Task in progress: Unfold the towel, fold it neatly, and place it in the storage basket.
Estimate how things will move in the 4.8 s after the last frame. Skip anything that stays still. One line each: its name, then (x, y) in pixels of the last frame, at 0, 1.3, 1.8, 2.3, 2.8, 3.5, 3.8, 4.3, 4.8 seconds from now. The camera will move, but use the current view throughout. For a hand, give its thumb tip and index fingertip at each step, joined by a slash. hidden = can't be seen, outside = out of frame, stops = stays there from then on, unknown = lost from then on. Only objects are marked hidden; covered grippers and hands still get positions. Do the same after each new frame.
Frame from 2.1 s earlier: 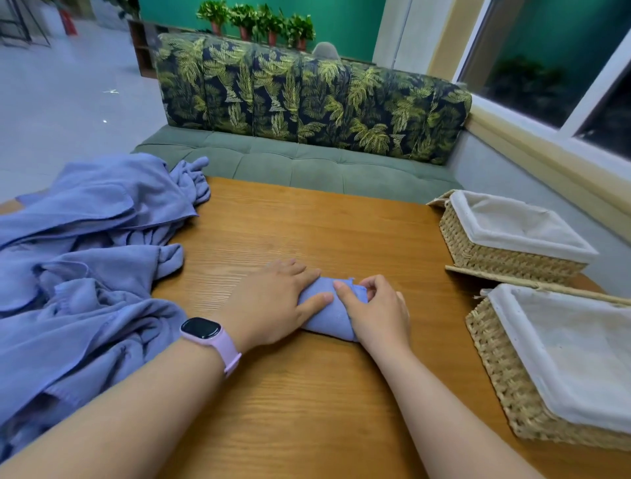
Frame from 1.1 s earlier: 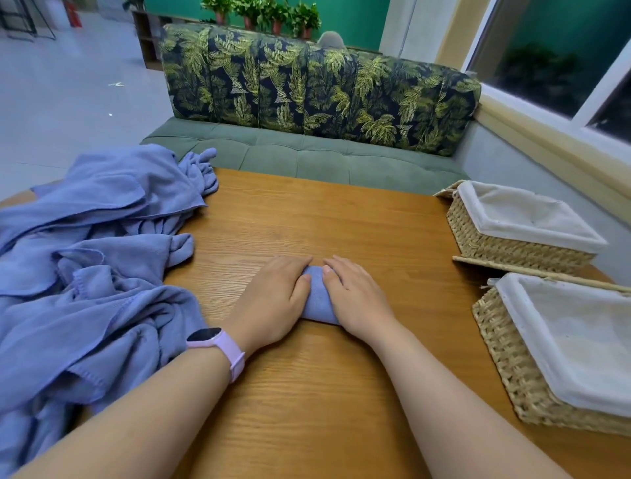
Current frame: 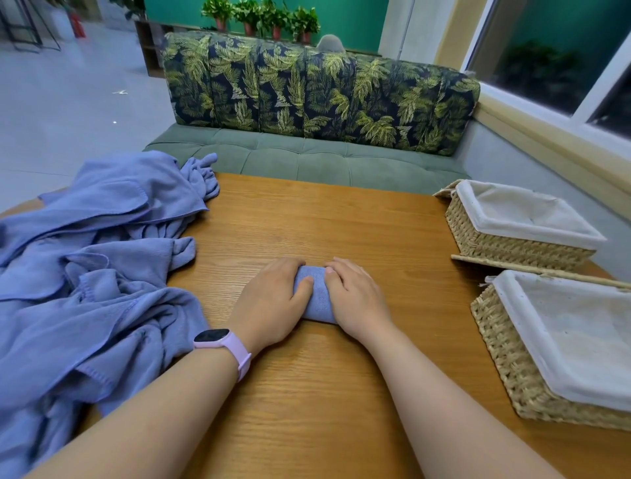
folded blue towel: (317, 294) (320, 304) (462, 270) outside (588, 332) (566, 343) (563, 346) (564, 333) (564, 333)
left hand: (308, 275)/(305, 261) (314, 260)/(299, 260) (437, 207)/(423, 220) outside/(627, 265) outside/(594, 291) (560, 361)/(546, 321) (547, 346)/(543, 323) (493, 290)/(495, 289) (203, 291)/(201, 295)
right hand: (331, 269)/(323, 266) (329, 282)/(342, 308) (477, 249)/(458, 262) (622, 316)/(588, 308) (581, 335)/(549, 330) (547, 354)/(565, 367) (557, 344)/(574, 359) (579, 262)/(590, 286) (271, 275)/(289, 293)

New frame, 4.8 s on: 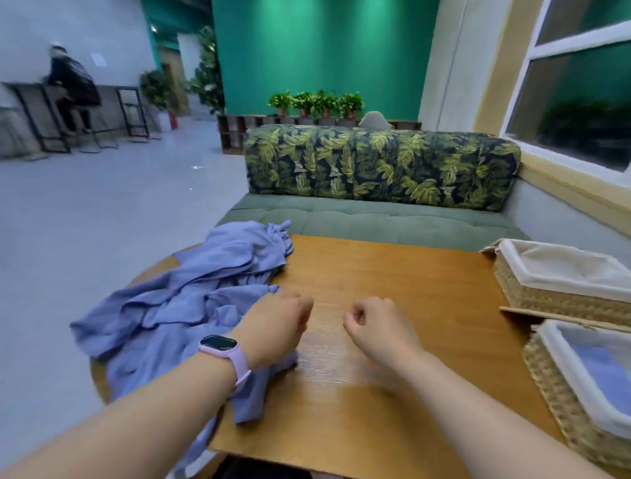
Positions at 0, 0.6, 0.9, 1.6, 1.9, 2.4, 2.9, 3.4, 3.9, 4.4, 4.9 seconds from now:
blue Yoga Fitness towel: (232, 314) (266, 332) (310, 308) (404, 370) (457, 408) (405, 414) (399, 381) (389, 380) (386, 376) (386, 343) (382, 319)
left hand: (300, 322)/(300, 325) (279, 300)/(272, 306) (318, 295)/(300, 272) (379, 286)/(399, 297) (399, 301)/(376, 298) (417, 364)/(417, 366) (349, 300)/(337, 300) (325, 297)/(333, 281) (371, 326)/(334, 292) (350, 274)/(333, 265) (363, 271)/(341, 249)
right hand: (348, 314)/(362, 328) (276, 339)/(281, 322) (319, 278)/(313, 279) (425, 323)/(412, 336) (498, 382)/(443, 385) (414, 339)/(399, 340) (461, 314)/(449, 292) (446, 320)/(445, 304) (388, 322)/(406, 296) (405, 283)/(406, 277) (401, 269)/(411, 277)

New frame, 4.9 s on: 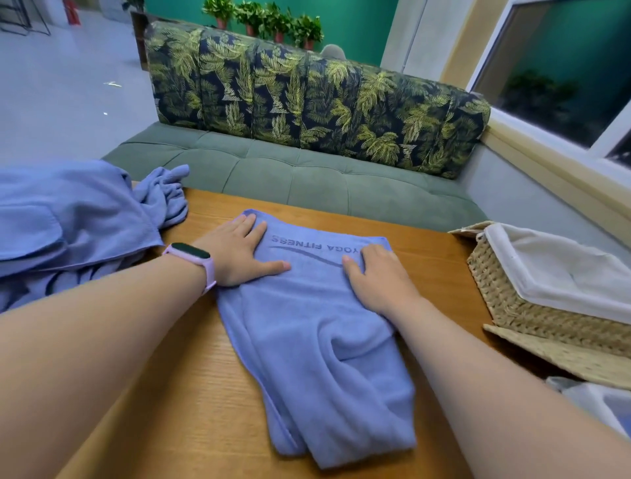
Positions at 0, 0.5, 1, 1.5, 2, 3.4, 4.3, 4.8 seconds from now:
blue Yoga Fitness towel: (315, 331) (318, 330) (319, 376) (308, 370) (260, 394) (305, 334) (309, 310) (303, 350)
left hand: (290, 263)/(263, 221) (237, 285)/(219, 299) (305, 453)/(285, 442) (263, 364)/(292, 370) (233, 397)/(252, 470) (305, 283)/(282, 250) (264, 243)/(253, 253) (232, 316)/(201, 340)
right hand: (349, 258)/(361, 268) (417, 330)/(419, 325) (355, 421)/(358, 440) (358, 405)/(339, 418) (394, 344)/(380, 339) (345, 272)/(376, 249) (354, 245)/(365, 254) (389, 350)/(412, 368)

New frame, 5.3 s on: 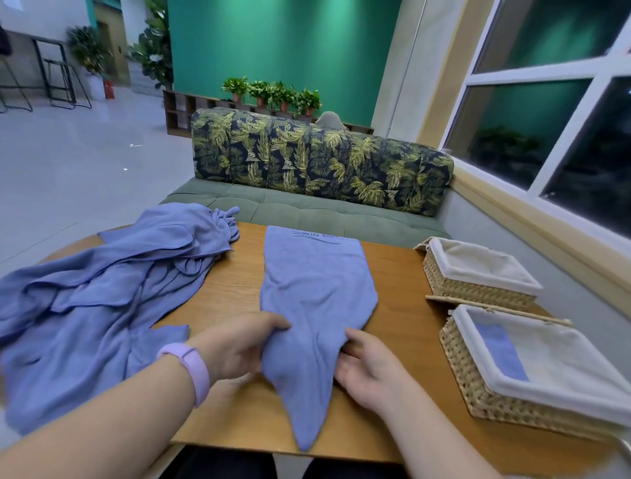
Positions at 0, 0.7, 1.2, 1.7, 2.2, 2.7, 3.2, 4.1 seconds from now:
blue Yoga Fitness towel: (314, 311) (307, 310) (306, 334) (309, 352) (304, 360) (304, 355) (299, 359) (305, 323)
left hand: (291, 330)/(297, 335) (240, 331)/(257, 326) (237, 357)/(241, 369) (212, 400)/(194, 400) (194, 430)/(189, 406) (175, 454)/(198, 441) (182, 429)/(192, 440) (240, 257)/(238, 280)
right hand: (332, 336)/(320, 334) (368, 329)/(351, 346) (372, 377)/(371, 370) (410, 448)/(398, 448) outside (418, 470)/(415, 471) (419, 463)/outside (390, 278)/(381, 289)

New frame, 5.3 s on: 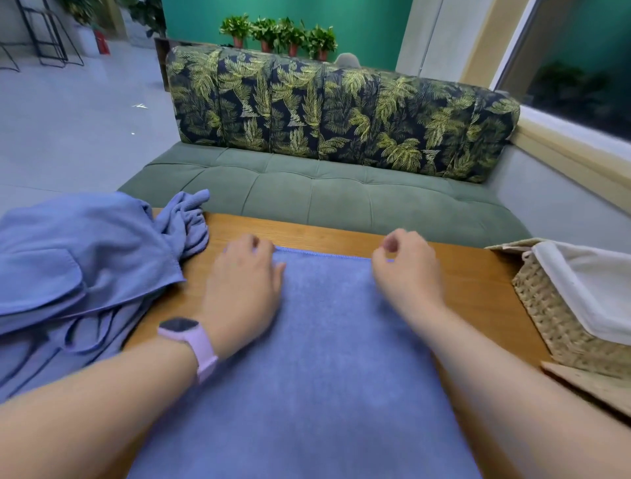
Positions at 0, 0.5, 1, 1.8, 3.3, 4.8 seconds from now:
blue Yoga Fitness towel: (315, 370) (309, 392) (312, 412) outside (318, 460) (320, 388)
left hand: (281, 263)/(267, 263) (270, 380)/(251, 314) (280, 431)/(288, 356) outside (148, 380)/(139, 427) (269, 386)/(251, 311)
right hand: (382, 249)/(380, 250) (336, 345)/(360, 297) (351, 422)/(367, 345) outside (488, 428)/(481, 445) (385, 382)/(403, 328)

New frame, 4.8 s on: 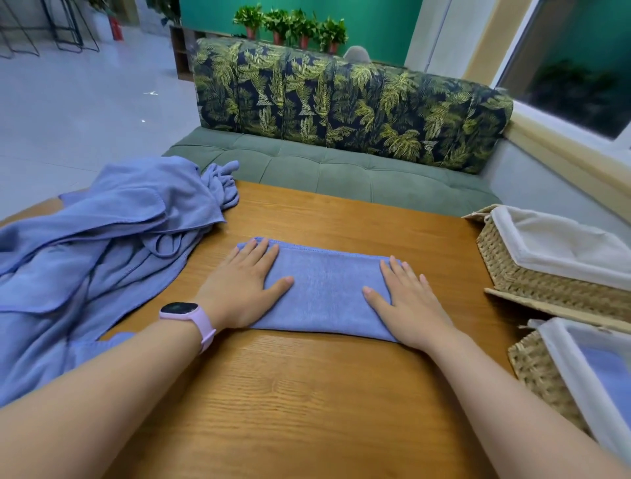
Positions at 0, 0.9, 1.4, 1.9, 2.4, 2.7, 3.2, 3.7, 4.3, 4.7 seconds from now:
blue Yoga Fitness towel: (323, 291) (326, 367) (326, 378) (326, 392) (330, 389) (329, 364) (327, 301) (330, 308) (320, 311) (319, 331)
left hand: (290, 278)/(276, 242) (297, 324)/(269, 325) (331, 340)/(324, 293) outside/(265, 458) (287, 471)/(287, 449) (274, 402)/(265, 421) (287, 239)/(273, 265) (305, 256)/(309, 249) (323, 310)/(307, 261) (323, 334)/(306, 279)
right hand: (368, 288)/(384, 258) (366, 382)/(405, 357) (341, 451)/(380, 431) outside/(369, 469) outside/(358, 462) (393, 442)/(387, 441) (365, 265)/(376, 287) (355, 256)/(356, 252) (313, 300)/(330, 268) (311, 326)/(329, 286)

